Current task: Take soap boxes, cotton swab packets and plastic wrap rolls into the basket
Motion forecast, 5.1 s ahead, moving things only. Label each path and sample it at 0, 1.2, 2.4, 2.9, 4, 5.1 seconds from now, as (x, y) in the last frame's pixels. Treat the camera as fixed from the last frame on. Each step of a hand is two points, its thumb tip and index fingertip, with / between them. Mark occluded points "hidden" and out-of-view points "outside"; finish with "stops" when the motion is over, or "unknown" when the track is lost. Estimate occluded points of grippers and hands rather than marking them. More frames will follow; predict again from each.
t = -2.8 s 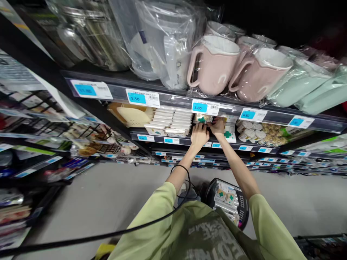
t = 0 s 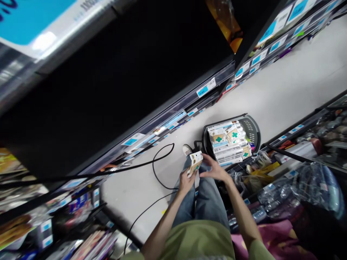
cotton swab packet with green clover: (195, 163) (198, 176) hidden hidden outside hidden
left hand: (198, 171)/(197, 166) (201, 187)/(198, 178) unknown
right hand: (201, 170)/(204, 152) (230, 139)/(239, 135) unknown

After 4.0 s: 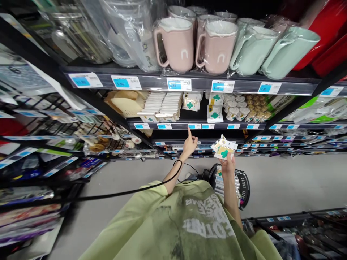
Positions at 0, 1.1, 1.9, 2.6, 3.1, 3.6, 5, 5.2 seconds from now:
cotton swab packet with green clover: (219, 147) (210, 146) (215, 148) (192, 145) (193, 145) (196, 146) (212, 147) (206, 134)
cotton swab packet with green clover: (226, 151) (245, 155) (217, 148) (249, 160) (244, 156) (231, 150) (214, 149) (208, 133)
left hand: (200, 139)/(193, 128) (208, 146)/(209, 146) (206, 148)/(210, 148) (201, 145)/(200, 145) (202, 144)/(202, 145) (205, 146)/(203, 147) (211, 148)/(208, 142) (204, 133)/(201, 128)
right hand: (229, 152)/(228, 149) (251, 160)/(247, 157) (223, 152)/(218, 152) (239, 161)/(244, 159) (235, 160)/(238, 157) (237, 156)/(233, 156) (214, 152)/(217, 151) (216, 152)/(217, 150)

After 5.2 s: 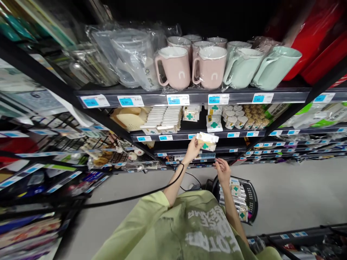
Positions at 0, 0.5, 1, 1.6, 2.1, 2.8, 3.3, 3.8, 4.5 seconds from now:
cotton swab packet with green clover: (206, 143) (192, 119) stops
cotton swab packet with green clover: (208, 142) (193, 117) (193, 116) (191, 117) (191, 116) hidden hidden hidden hidden
cotton swab packet with green clover: hidden hidden hidden hidden hidden (236, 187) (233, 187) (233, 191) (216, 189)
cotton swab packet with green clover: hidden hidden hidden hidden hidden hidden hidden (233, 190) (215, 186)
left hand: (204, 143)/(201, 138) (190, 121)/(185, 113) (189, 122)/(190, 111) (195, 122)/(196, 117) (217, 182)/(221, 183) (209, 207)/(212, 211) (201, 223)/(210, 229) (204, 218)/(210, 223) (216, 191)/(213, 186)
right hand: (216, 162)/(218, 159) (218, 163)/(218, 163) (218, 165)/(217, 164) (219, 166)/(218, 165) (224, 174)/(223, 174) (232, 194)/(240, 196) (229, 187)/(238, 188) (229, 193)/(238, 192) (210, 192)/(221, 186)

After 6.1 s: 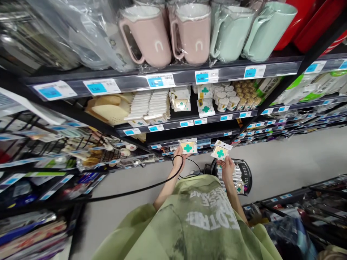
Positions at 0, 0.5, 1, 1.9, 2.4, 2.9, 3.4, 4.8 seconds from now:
cotton swab packet with green clover: (221, 151) (221, 151) (234, 157) (242, 163) (229, 151) (228, 149) (216, 154) (230, 154)
cotton swab packet with green clover: (188, 147) (188, 147) (186, 155) (189, 158) (203, 158) (200, 153) (204, 153) (199, 154)
left hand: (181, 144)/(185, 145) (181, 144)/(185, 146) (187, 149)/(188, 151) (197, 161)/(195, 159) (200, 156)/(198, 155) (194, 152)/(192, 151) (198, 152)/(196, 151) (206, 155)/(206, 153)
right hand: (227, 156)/(224, 156) (227, 155)/(224, 157) (226, 158)/(226, 160) (231, 162)/(233, 165) (231, 156)/(230, 160) (230, 155)/(229, 157) (220, 156)/(220, 157) (225, 155)/(225, 159)

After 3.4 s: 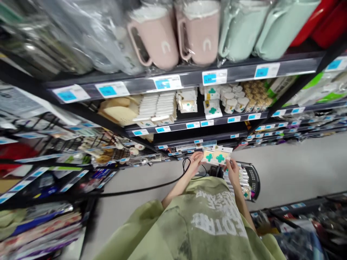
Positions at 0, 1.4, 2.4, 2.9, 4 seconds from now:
cotton swab packet with green clover: (222, 157) (237, 158) (215, 156) (197, 124) (189, 111)
cotton swab packet with green clover: (209, 155) (204, 157) (213, 155) (196, 122) (188, 108)
left hand: (203, 155)/(201, 153) (211, 158)/(211, 155) (209, 151)/(209, 148) (197, 124)/(190, 117) (190, 114)/(182, 104)
right hand: (226, 159)/(225, 161) (231, 159)/(231, 163) (221, 153)/(221, 155) (201, 127)/(203, 123) (196, 115)/(198, 109)

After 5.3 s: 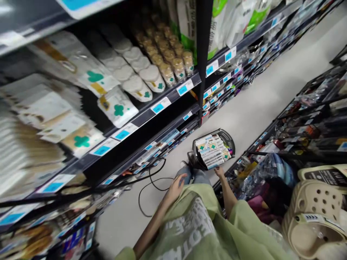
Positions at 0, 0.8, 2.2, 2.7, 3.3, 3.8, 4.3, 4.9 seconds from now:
cotton swab packet with green clover: (213, 147) (212, 147) (196, 162) (181, 161) (119, 202) (106, 212) (114, 221) (106, 230)
left hand: (184, 181)/(188, 176) (198, 149)/(198, 142) unknown
right hand: (216, 165)/(216, 166) (211, 149)/(216, 144) (195, 166)/(199, 164) (177, 161)/(181, 158) (99, 219)/(107, 196) (71, 247)/(86, 216) (81, 248)/(101, 226) (72, 257)/(92, 234)

